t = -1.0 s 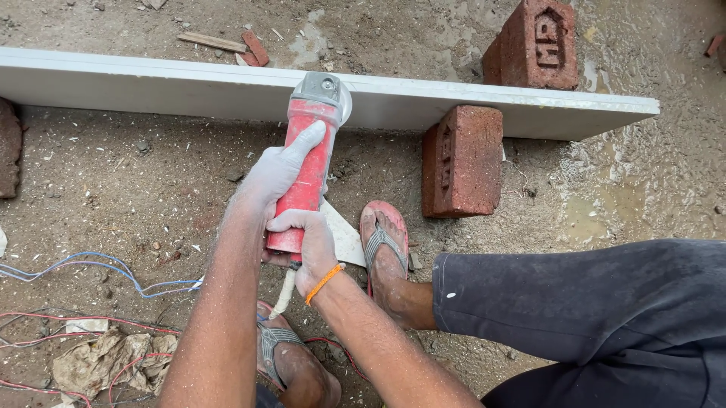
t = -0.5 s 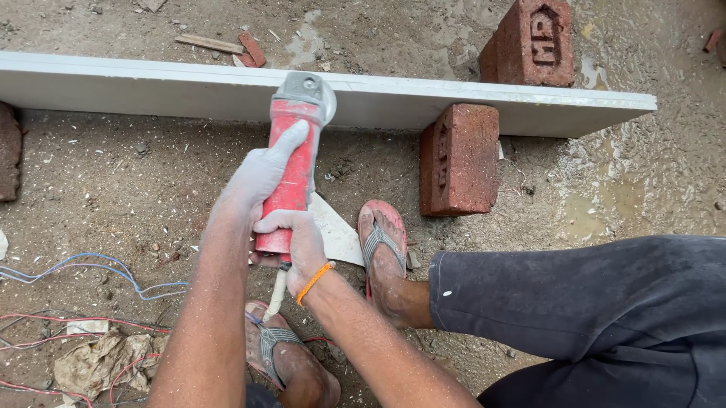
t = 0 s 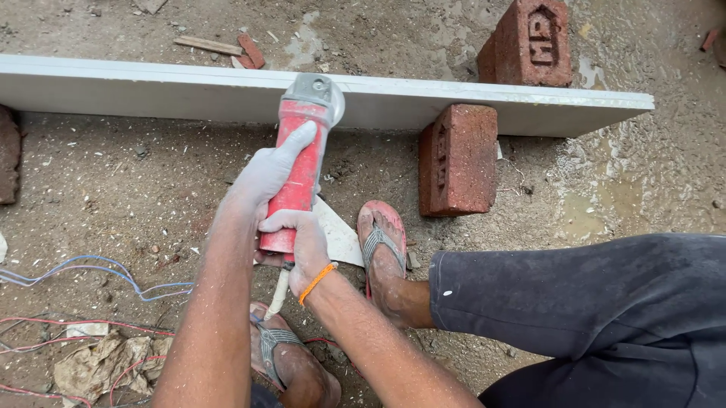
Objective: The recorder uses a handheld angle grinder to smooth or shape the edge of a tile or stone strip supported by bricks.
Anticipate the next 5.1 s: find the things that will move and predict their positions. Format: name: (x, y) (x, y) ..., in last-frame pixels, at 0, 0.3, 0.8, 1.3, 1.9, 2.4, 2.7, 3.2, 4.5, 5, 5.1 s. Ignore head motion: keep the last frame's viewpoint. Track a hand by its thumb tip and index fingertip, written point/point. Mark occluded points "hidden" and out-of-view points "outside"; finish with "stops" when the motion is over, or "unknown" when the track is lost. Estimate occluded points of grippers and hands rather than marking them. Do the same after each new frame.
red angle grinder: (298, 165) (309, 170) (307, 168) (310, 168) (311, 168) (312, 168) (313, 169) (314, 169) (320, 170) stops
right hand: (272, 222)/(266, 214) (276, 221)/(271, 211) (279, 219)/(273, 208) (280, 220)/(276, 206) (280, 221)/(276, 208) (282, 220)/(277, 207) (283, 221)/(279, 208) (282, 221)/(279, 207) (287, 219)/(284, 209) stops

